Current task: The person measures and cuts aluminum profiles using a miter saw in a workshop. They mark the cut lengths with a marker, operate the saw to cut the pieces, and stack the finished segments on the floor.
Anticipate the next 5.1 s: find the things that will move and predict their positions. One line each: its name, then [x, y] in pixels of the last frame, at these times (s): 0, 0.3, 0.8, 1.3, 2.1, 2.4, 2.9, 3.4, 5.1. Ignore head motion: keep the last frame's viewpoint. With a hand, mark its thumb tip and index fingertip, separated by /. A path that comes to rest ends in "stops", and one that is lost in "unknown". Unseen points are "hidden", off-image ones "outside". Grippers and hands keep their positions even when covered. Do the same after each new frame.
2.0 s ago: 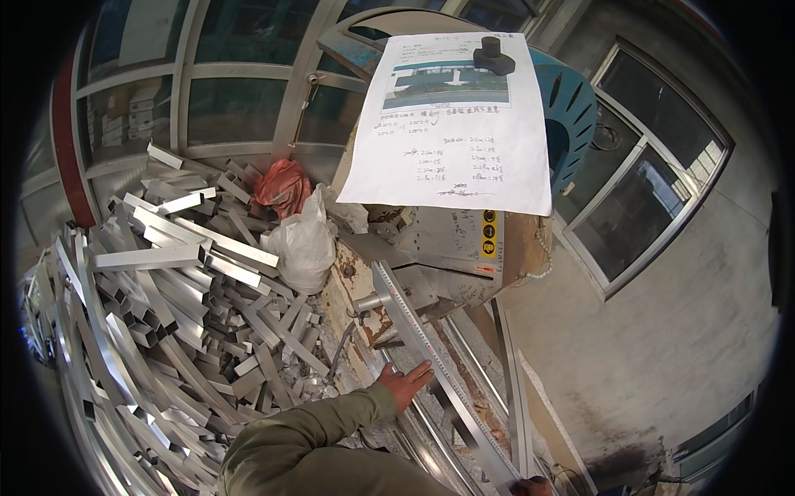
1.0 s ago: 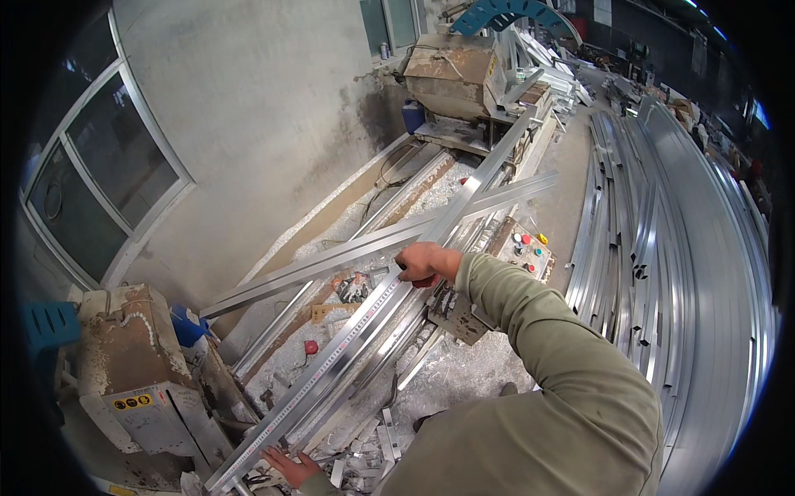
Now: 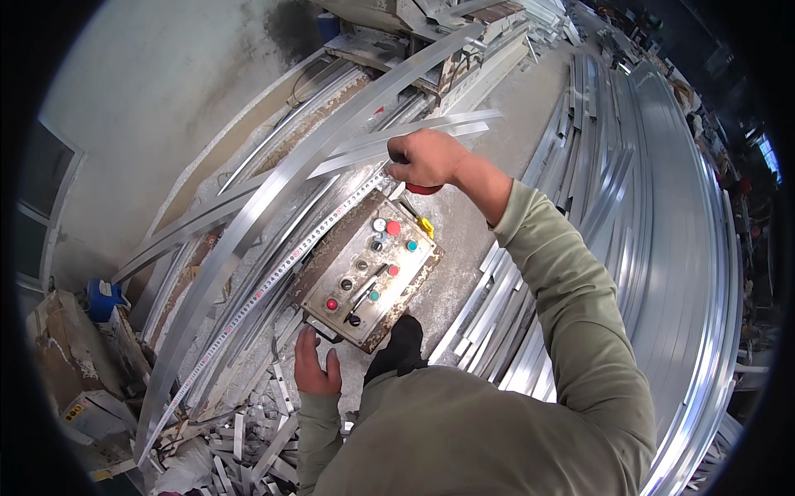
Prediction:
red tape measure: [419, 180] [420, 136] [426, 86] [453, 54] [471, 39] [476, 38] [494, 30] [491, 31] hidden
left hand: [331, 353]/[312, 328] [359, 284]/[341, 257] [400, 225]/[377, 208] [468, 152]/[450, 138] [455, 102]/[444, 92] [469, 104]/[456, 96] [490, 94]/[478, 87] [491, 100]/[478, 94] [442, 63]/[430, 80]
right hand: [392, 173]/[401, 161] [395, 131]/[401, 122] [405, 82]/[407, 78] [438, 50]/[437, 47] [458, 37]/[458, 35] [464, 33]/[462, 32] [484, 25]/[483, 26] stops

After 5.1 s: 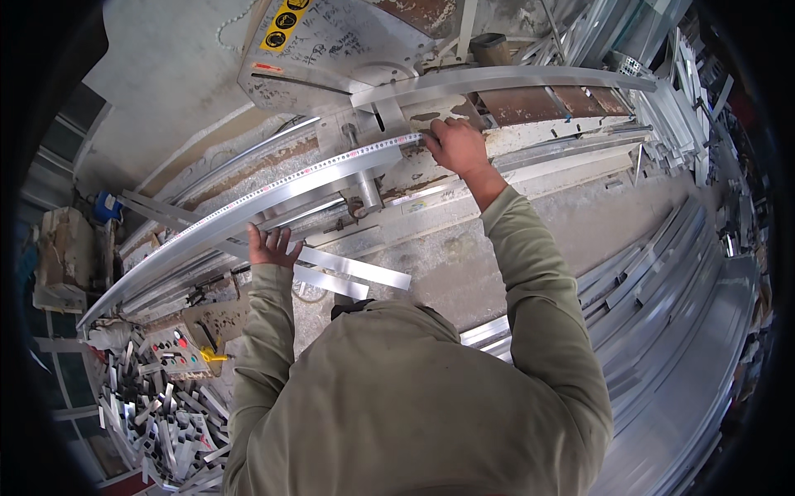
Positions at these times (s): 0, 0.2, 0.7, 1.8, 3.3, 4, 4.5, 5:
red tape measure: hidden hidden hidden hidden [497, 159] [494, 177] [491, 189] [492, 192]
left hand: [255, 228]/[269, 228] [246, 206]/[257, 210] [228, 228]/[239, 221] [237, 224]/[247, 221] [214, 246]/[224, 242] [213, 247]/[225, 241] [209, 249]/[219, 244] [203, 253]/[213, 252]
right hand: [428, 138]/[439, 133] [427, 137]/[439, 131] [443, 137]/[456, 133] [439, 139]/[452, 135] [468, 152]/[469, 157] [464, 173]/[466, 177] [460, 184]/[464, 189] [462, 189]/[464, 191]

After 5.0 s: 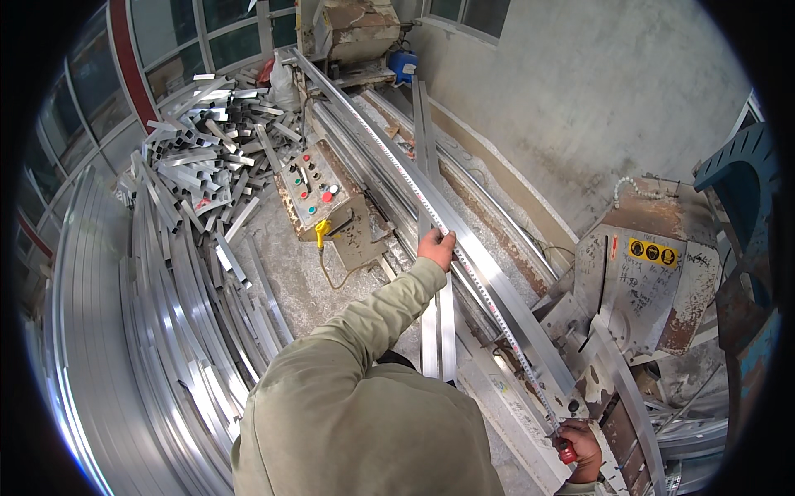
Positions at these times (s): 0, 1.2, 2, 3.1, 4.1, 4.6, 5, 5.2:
red tape measure: [565, 451] [587, 423] [574, 418] hidden hidden hidden [579, 419] [578, 430]
long aluminum profile: [432, 201] [439, 210] [454, 235] [465, 232] [466, 229] [466, 231] [447, 228] [451, 217]
left hand: [454, 232]/[453, 241] [460, 241]/[462, 241] [466, 245]/[467, 250] [467, 232]/[469, 235] [465, 229]/[466, 233] [464, 230]/[466, 234] [465, 253]/[463, 255] [487, 261]/[483, 264]
right hand: [561, 432]/[558, 432] [591, 403]/[588, 407] [582, 399]/[583, 400] [605, 412]/[609, 411] [609, 416]/[613, 417] [610, 416]/[612, 417] [588, 401]/[591, 404] [587, 411]/[586, 413]

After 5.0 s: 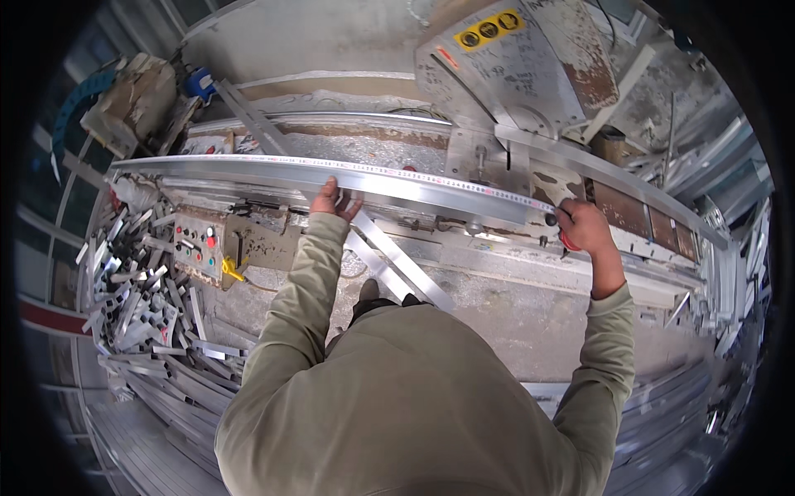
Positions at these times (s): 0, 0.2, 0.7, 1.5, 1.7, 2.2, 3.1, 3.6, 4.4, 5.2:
red tape measure: [566, 234] [573, 246] [565, 253] [300, 253] [293, 253] [289, 248] [207, 240] [206, 247] stops
long aluminum profile: [296, 175] [297, 162] [261, 170] [184, 165] [184, 165] [184, 165] [226, 155] [232, 156] [210, 201] [286, 202]
left hand: [332, 178]/[336, 180] [359, 167]/[361, 172] [303, 166]/[324, 172] [188, 182]/[198, 180] [191, 188]/[200, 188] [248, 214]/[268, 218] [216, 242]/[210, 247] [217, 257]/[213, 261] [250, 217]/[253, 219] [302, 212]/[305, 212]
right hand: [558, 213]/[565, 214] [567, 222]/[570, 225] [546, 229]/[546, 235] [309, 234]/[316, 245] [300, 237]/[307, 246] [295, 235]/[302, 246] [367, 181]/[374, 154] [367, 189]/[368, 158] [400, 325]/[417, 296] [385, 340]/[403, 330]

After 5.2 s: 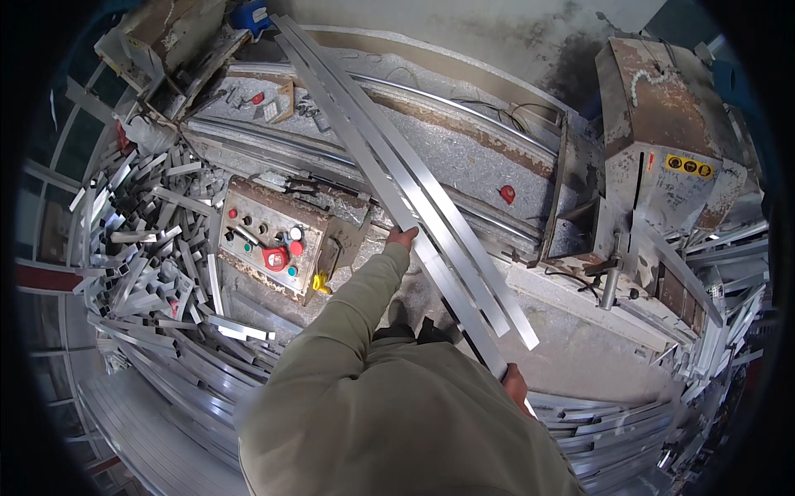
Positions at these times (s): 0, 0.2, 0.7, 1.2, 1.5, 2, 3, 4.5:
long aluminum profile: [397, 211] [420, 220] stops
short aluminum profile: [683, 270] [683, 270] [683, 270] [683, 270] [683, 270] [686, 282] [585, 461] [504, 481]
left hand: [415, 227]/[410, 222] [414, 259]/[410, 254] [367, 279]/[367, 278] [400, 281]/[397, 276] [367, 312]/[363, 306] [361, 383]/[352, 381] [416, 283]/[405, 281] [454, 294]/[454, 281]
right hand: [491, 380]/[507, 372] [471, 342]/[488, 334] [472, 310]/[483, 306] [602, 316]/[598, 316] [655, 260]/[650, 261] [655, 239]/[654, 237] [502, 462]/[498, 456] [461, 462]/[458, 465]

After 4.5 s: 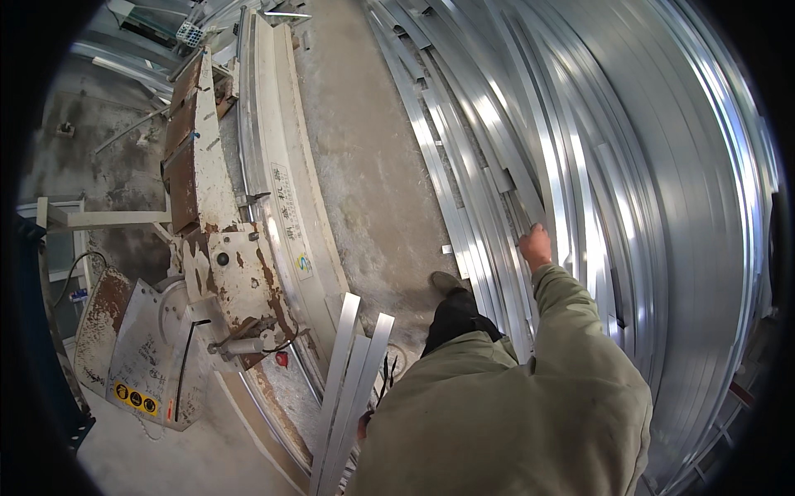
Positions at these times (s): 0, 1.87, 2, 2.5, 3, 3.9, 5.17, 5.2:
white marker pen: hidden outside outside [384, 485] [359, 318] [355, 313] [363, 356] [363, 356]
left hand: [375, 408]/[369, 404] outside outside [415, 479]/[414, 475] [454, 461]/[458, 459] [447, 455]/[451, 454] stops
right hand: [526, 236]/[531, 230] [397, 439]/[393, 430] [393, 478]/[388, 470] [386, 479]/[392, 474] [352, 321]/[353, 313] [352, 311]/[353, 308] [367, 352]/[364, 351] [367, 352]/[364, 351]

